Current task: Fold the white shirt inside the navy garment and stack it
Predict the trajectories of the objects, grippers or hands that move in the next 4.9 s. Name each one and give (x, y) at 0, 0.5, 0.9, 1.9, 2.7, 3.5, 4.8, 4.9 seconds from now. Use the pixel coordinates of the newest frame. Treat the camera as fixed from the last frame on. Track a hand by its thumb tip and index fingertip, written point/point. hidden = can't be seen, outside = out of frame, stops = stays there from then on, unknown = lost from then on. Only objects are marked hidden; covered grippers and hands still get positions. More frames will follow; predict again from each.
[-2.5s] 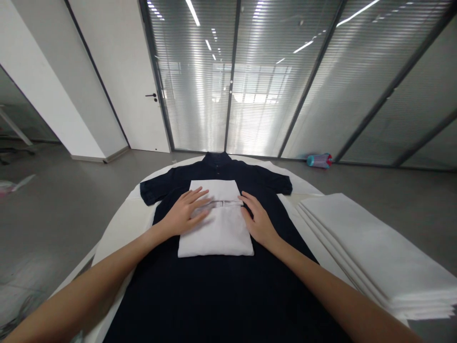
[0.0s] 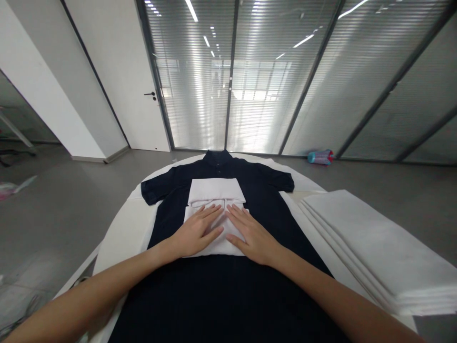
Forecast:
white shirt: (216, 216) (216, 216) (216, 217) (217, 216) (216, 216) (218, 210) (216, 189) (216, 189)
left hand: (223, 231)/(226, 210) (223, 235)/(228, 214) (202, 201)/(202, 187) (193, 201)/(199, 199) (192, 246)/(203, 239) (191, 235)/(203, 212) (194, 188)/(190, 176) (195, 188)/(190, 174)
right hand: (224, 239)/(223, 213) (225, 238)/(225, 212) (228, 229)/(228, 211) (237, 203)/(233, 200) (244, 251)/(233, 240) (246, 218)/(231, 213) (238, 185)/(239, 183) (237, 183)/(239, 176)

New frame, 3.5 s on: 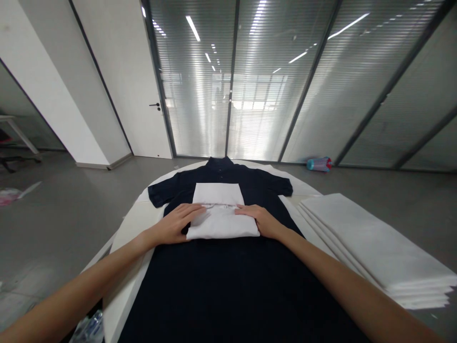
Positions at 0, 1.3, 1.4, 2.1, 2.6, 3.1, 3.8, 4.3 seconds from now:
white shirt: (221, 212) (219, 193) (218, 193) (217, 194) (219, 184) (222, 195) stops
left hand: (196, 235)/(207, 213) (198, 192)/(194, 180) (199, 192)/(195, 179) (210, 183)/(208, 185) (209, 173)/(206, 171) (216, 189)/(219, 184) (204, 191)/(198, 193) (205, 199)/(202, 199)
right hand: (247, 220)/(233, 215) (239, 189)/(240, 187) (238, 187)/(240, 181) (225, 180)/(225, 183) (235, 173)/(234, 170) (228, 185)/(228, 188) (242, 184)/(247, 190) (239, 191)/(243, 189)

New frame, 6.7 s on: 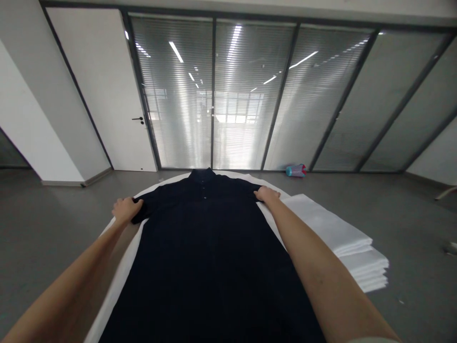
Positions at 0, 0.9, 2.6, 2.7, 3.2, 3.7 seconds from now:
right hand: (255, 192)/(262, 190) (219, 197)/(213, 187) (225, 206)/(219, 203) (225, 206)/(219, 203) (225, 205)/(220, 199) (231, 205)/(225, 200)

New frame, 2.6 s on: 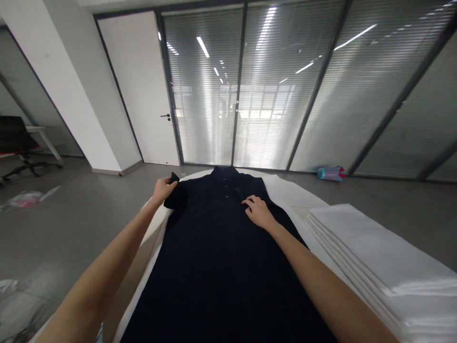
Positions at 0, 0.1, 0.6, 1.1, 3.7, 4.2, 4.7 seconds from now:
navy collared garment: (224, 258) (223, 258) (224, 257) (222, 256) (229, 246) (227, 249) (229, 250)
right hand: (249, 208)/(242, 204) (248, 207)/(242, 203) (249, 207)/(243, 199) (255, 207)/(248, 201) (256, 203)/(264, 197) unknown

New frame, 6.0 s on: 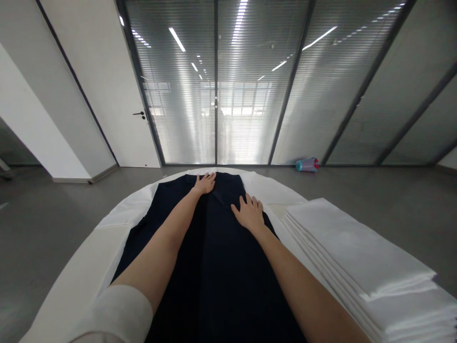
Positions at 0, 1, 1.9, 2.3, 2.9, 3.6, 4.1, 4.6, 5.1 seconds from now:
navy collared garment: (208, 260) (208, 276) (195, 277) (186, 281) (185, 273) (185, 269) (182, 269) (183, 267) (188, 270)
left hand: (215, 182)/(217, 174) outside outside outside outside outside outside outside outside
right hand: (233, 205)/(241, 197) (248, 196)/(252, 195) (246, 199)/(251, 198) (217, 190)/(220, 195) (202, 187)/(208, 186) (202, 185)/(205, 185) (199, 182)/(205, 176) (198, 181)/(203, 177) (201, 189)/(210, 182)

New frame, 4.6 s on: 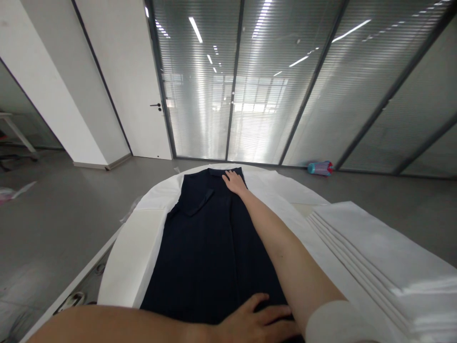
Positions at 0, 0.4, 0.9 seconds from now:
navy collared garment: (213, 252) (215, 255) (217, 275)
left hand: outside/(298, 342) outside (207, 198)/(218, 199)
right hand: (223, 175)/(226, 172) (226, 183)/(232, 178) (186, 235)/(182, 233)

